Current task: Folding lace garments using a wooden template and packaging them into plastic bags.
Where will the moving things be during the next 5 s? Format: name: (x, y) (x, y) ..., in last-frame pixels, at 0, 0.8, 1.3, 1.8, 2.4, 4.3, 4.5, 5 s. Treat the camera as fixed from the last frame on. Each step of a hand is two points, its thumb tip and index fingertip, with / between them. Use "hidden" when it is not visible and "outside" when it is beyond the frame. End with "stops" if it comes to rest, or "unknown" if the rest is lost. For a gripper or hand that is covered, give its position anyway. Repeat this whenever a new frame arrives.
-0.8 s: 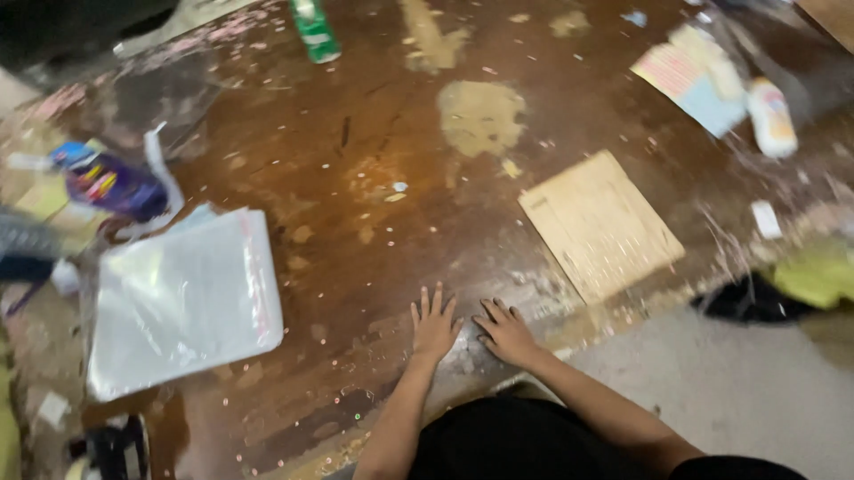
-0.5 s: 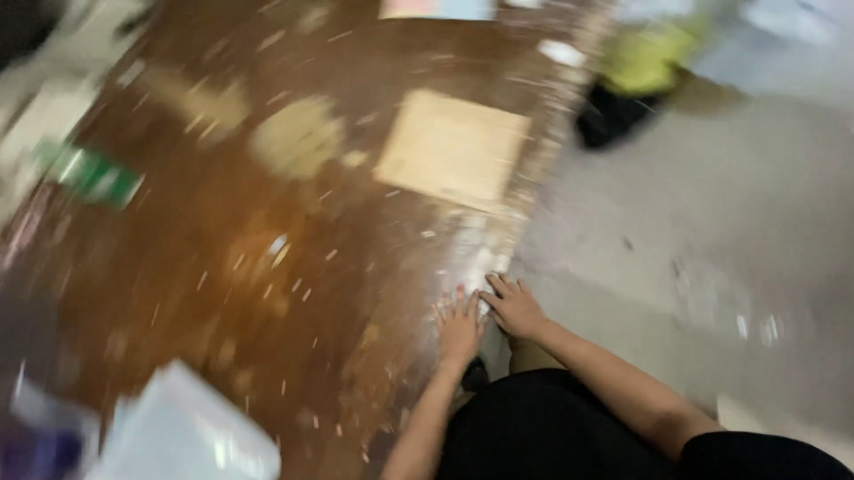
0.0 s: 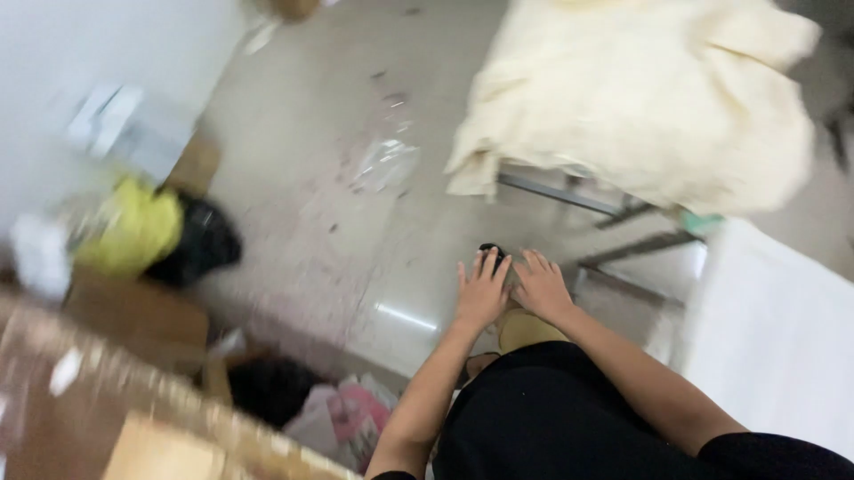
cream lace garment: (638, 117) (653, 43) outside (654, 15) outside outside outside outside
left hand: (506, 290)/(510, 260) (559, 20)/(534, 21) outside outside (370, 30)/(371, 40) unknown
right hand: (518, 286)/(514, 265) (717, 42)/(733, 63) outside (749, 36)/(756, 44) outside outside outside outside

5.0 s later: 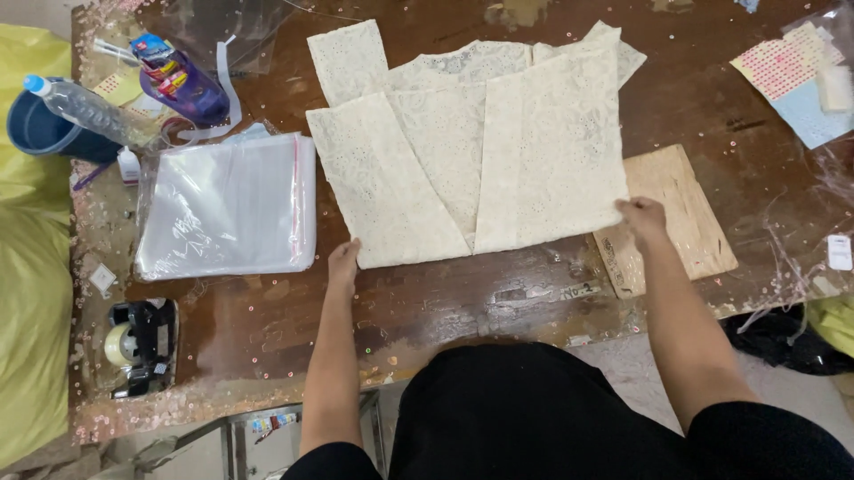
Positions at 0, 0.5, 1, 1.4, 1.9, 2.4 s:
cream lace garment: (476, 157) (481, 185) (483, 202) stops
wooden template board: (662, 220) (662, 220) (662, 220) (677, 219) (782, 78) (462, 98)
left hand: (354, 240)/(354, 244) (374, 293)/(374, 302) (407, 295)/(391, 283) (502, 326)/(502, 297) (497, 304)/(493, 284) (426, 185)/(423, 178)
right hand: (616, 204)/(623, 205) (634, 253)/(639, 258) (686, 263)/(688, 258) (685, 253)/(730, 265) (784, 166)/(801, 162) (535, 158)/(533, 166)

